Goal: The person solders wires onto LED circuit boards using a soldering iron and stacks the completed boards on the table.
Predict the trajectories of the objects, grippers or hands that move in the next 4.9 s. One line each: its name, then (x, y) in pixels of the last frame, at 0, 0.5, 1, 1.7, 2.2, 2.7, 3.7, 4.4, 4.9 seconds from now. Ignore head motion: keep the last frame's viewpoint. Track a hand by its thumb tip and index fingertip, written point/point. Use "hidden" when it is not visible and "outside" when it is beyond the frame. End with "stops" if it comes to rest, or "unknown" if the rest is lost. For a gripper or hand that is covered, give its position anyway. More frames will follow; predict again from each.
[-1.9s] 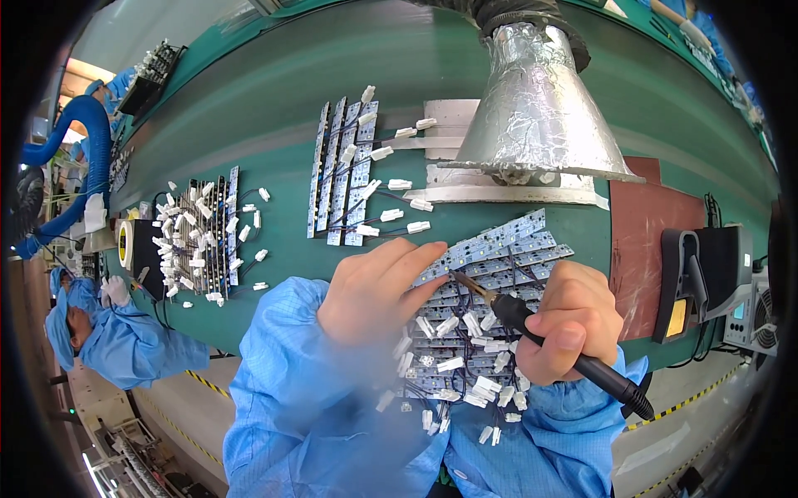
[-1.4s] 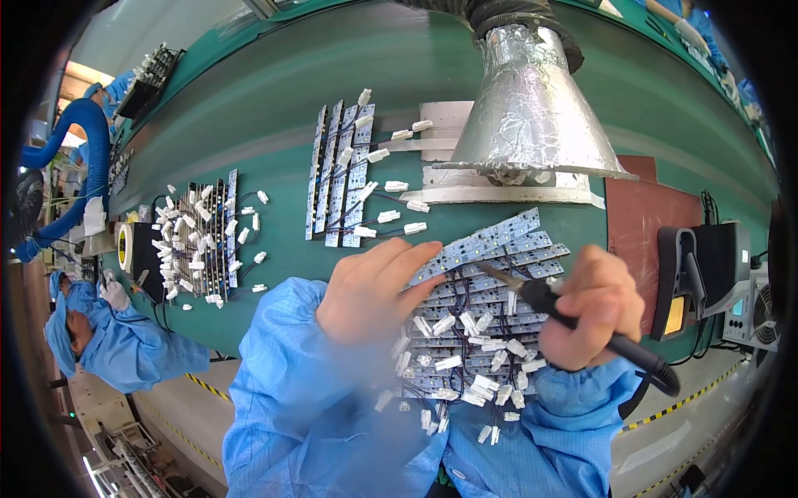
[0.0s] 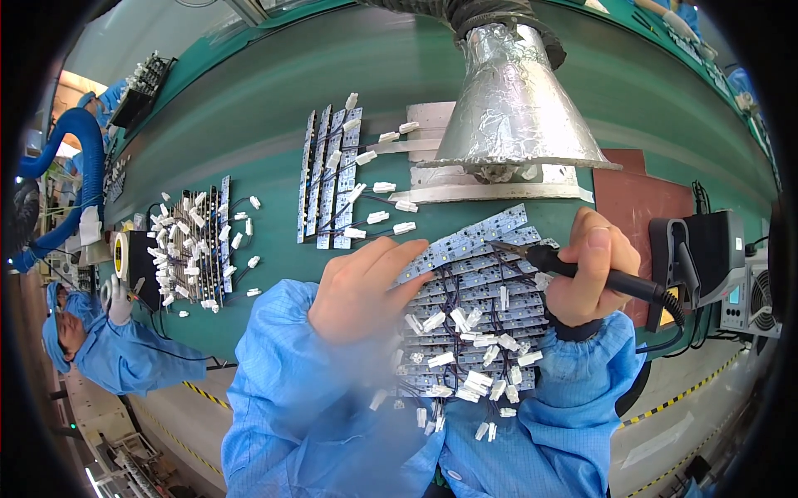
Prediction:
black soldering iron: (577, 269) (615, 234) (610, 230) (613, 228) (633, 222) (643, 216) (641, 215) stops
bunch of wired LED boards: (329, 178) (329, 178) (329, 178) (329, 178) (329, 178) (329, 178) (329, 178) (329, 178) (330, 157)
LED strip board with wires: (460, 243) (463, 240) (464, 238) (464, 236) (461, 237) (446, 237) (428, 253) (300, 175) hidden
right hand: (595, 231)/(575, 259) (628, 190)/(605, 211) (620, 186)/(600, 216) (620, 185)/(598, 213) (655, 183)/(630, 213) (664, 184)/(637, 204) (664, 183)/(636, 202) (661, 183)/(635, 201) (656, 179)/(629, 198)

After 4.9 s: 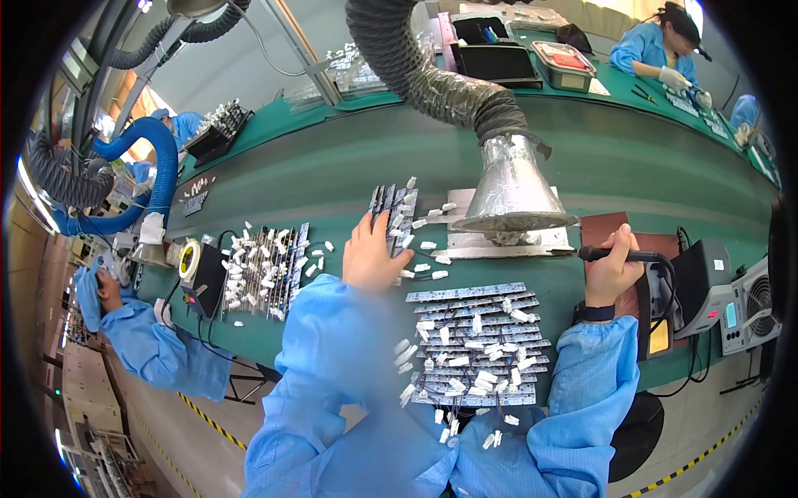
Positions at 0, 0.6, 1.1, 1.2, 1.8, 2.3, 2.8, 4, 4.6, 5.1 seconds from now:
black soldering iron: (614, 255) (612, 263) (616, 258) (623, 256) (632, 249) (633, 249) (617, 262) (510, 313) stops
bunch of wired LED boards: (394, 220) (390, 138) (406, 140) stops
LED strip board with wires: (466, 293) (466, 293) (466, 293) (466, 293) (466, 293) (470, 294) (461, 280) (466, 274) stops
left hand: (405, 252)/(381, 213) (393, 144)/(379, 133) (418, 208)/(407, 191) (427, 230)/(418, 215) (454, 294)/(445, 281) (452, 306)/(449, 293) (442, 290)/(445, 277) (445, 301)/(456, 272) stops
right hand: (625, 227)/(607, 246) (621, 234)/(601, 256) (627, 233)/(615, 251) (634, 235)/(621, 241) (643, 228)/(638, 219) (641, 229)/(638, 217) (641, 236)/(623, 257) (521, 290)/(519, 307) stops

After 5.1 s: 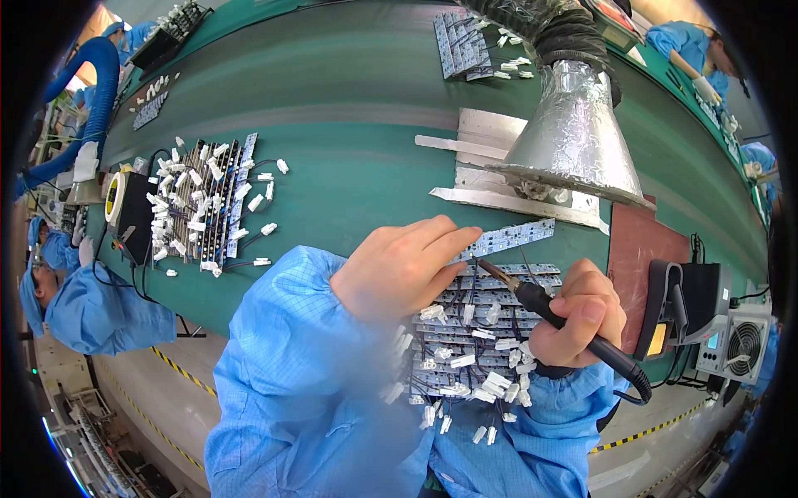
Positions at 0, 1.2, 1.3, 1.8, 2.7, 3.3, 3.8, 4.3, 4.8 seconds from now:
black soldering iron: (561, 320) (603, 285) (603, 286) (602, 283) (622, 262) (621, 261) (642, 258) stops
LED strip board with wires: (494, 242) (494, 238) (495, 238) (495, 238) (489, 232) (489, 233) (477, 232) (346, 165) (357, 163)
left hand: (451, 268)/(476, 233) (449, 264)/(471, 229) (450, 263)/(470, 230) (449, 264)/(469, 230) (434, 257)/(458, 226) (434, 258)/(456, 226) (429, 253)/(447, 220) (328, 205)/(323, 174) (446, 278)/(443, 251)
right hand: (590, 297)/(565, 310) (625, 249)/(597, 272) (625, 248)/(596, 273) (627, 247)/(597, 273) (644, 229)/(616, 248) (642, 230)/(615, 242) (669, 232)/(642, 251) stops

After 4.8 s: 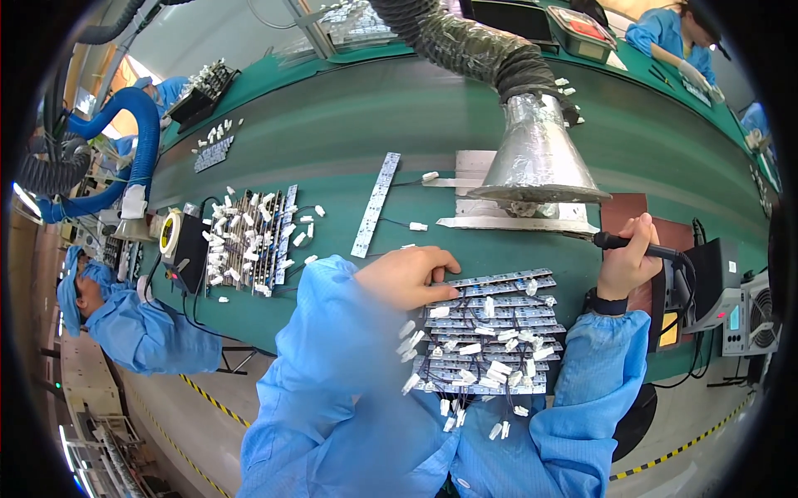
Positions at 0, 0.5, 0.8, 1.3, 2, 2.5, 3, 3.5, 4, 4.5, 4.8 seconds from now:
black soldering iron: (628, 245) (645, 254) (581, 288) (543, 297) (541, 295) (588, 272) (577, 269) (576, 268) (619, 262) (593, 259) (591, 257)
LED strip board with wires: (489, 279) (492, 243) (496, 246) (494, 247) (494, 246) (489, 246) (487, 245) (487, 244) (466, 242) stops
left hand: (454, 290)/(452, 270) (464, 269)/(466, 249) (466, 273)/(472, 247) (466, 273)/(474, 247) (467, 274)/(475, 246) (463, 272)/(471, 245) (458, 270)/(468, 245) (460, 270)/(468, 246) (442, 267)/(447, 242) (435, 269)/(442, 245) (434, 269)/(442, 245)
right hand: (644, 215)/(627, 236) (670, 229)/(650, 252) (602, 263)/(585, 282) (550, 270)/(547, 289) (547, 266)/(543, 283) (610, 245)/(590, 267) (588, 237)/(576, 261) (588, 235)/(573, 260) (640, 230)/(620, 257) (604, 223)/(589, 252) (600, 221)/(585, 248)

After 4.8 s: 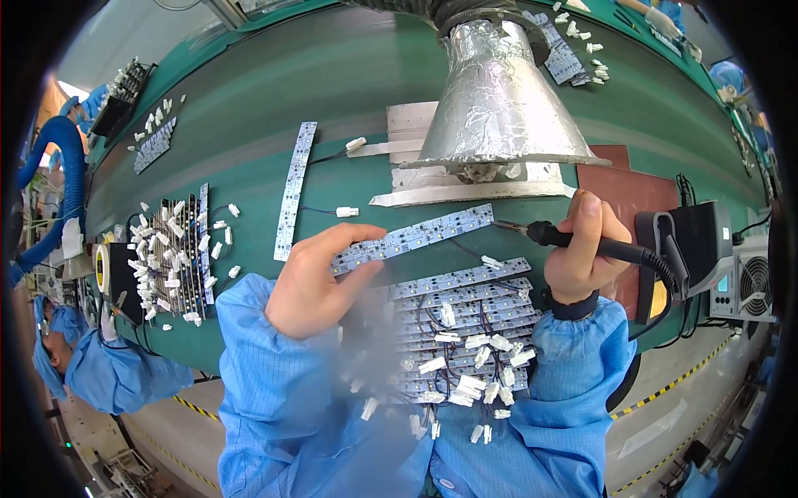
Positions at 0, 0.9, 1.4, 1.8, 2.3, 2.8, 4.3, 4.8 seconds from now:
black soldering iron: (579, 242) (611, 226) (620, 220) (615, 216) (615, 216) (612, 215) (591, 299) (544, 345)
LED strip board with wires: (414, 237) (411, 234) (292, 215) (287, 180) (278, 171) (302, 189) (294, 202) (294, 202)
LED strip board with wires: (459, 278) (459, 278) (459, 278) (459, 278) (459, 278) (459, 278) (443, 247) (445, 250)
left hand: (374, 267)/(379, 235) (369, 265)/(372, 231) (239, 262)/(244, 239) (292, 222)/(265, 189) (288, 182)/(275, 166) (312, 204)/(297, 185) (410, 279)/(407, 240) (406, 283)/(414, 246)
right hand: (591, 196)/(569, 226) (630, 188)/(601, 209) (641, 183)/(615, 209) (632, 180)/(609, 204) (632, 180)/(610, 205) (631, 179)/(607, 205) (637, 283)/(599, 292) (581, 342)/(548, 329)

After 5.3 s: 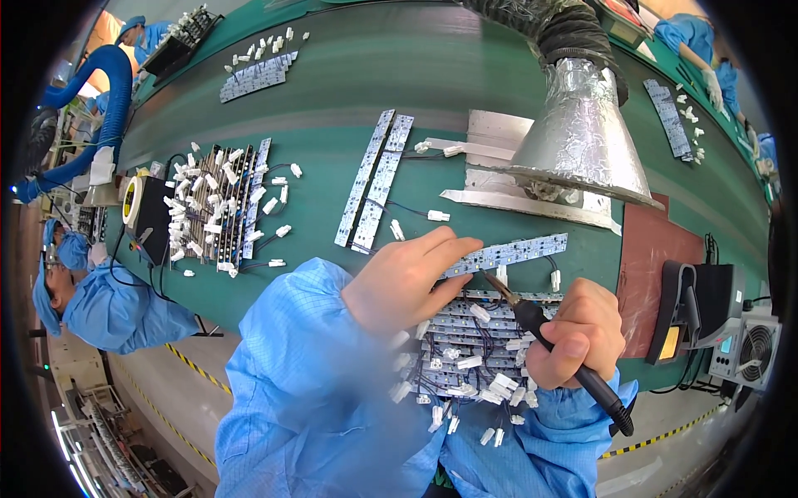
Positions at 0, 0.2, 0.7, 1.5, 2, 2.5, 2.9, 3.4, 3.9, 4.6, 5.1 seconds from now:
black soldering iron: (559, 345) (558, 345) (560, 343) (612, 305) (603, 299) (604, 297) (646, 280) (635, 271) (634, 269) (661, 268) (662, 264)
LED strip board with wires: (501, 254) (501, 254) (503, 254) (495, 253) (496, 251) (497, 251) (497, 250) (496, 250) (495, 250) (491, 249) (400, 232)
left hand: (461, 279)/(477, 246) (460, 279)/(476, 246) (461, 280)/(477, 247) (453, 277)/(465, 244) (453, 276)/(465, 244) (452, 276)/(463, 243) (449, 275)/(462, 241) (448, 274)/(460, 241) (449, 275)/(463, 241) (450, 273)/(457, 243) (348, 261)/(350, 233)
right hand: (571, 332)/(558, 331) (574, 329)/(559, 329) (574, 328)/(559, 328) (634, 279)/(610, 294) (619, 267)/(599, 286) (619, 266)/(600, 283) (674, 250)/(645, 271) (652, 236)/(629, 256) (649, 233)/(628, 247) (690, 242)/(662, 263) (685, 238)/(661, 255)

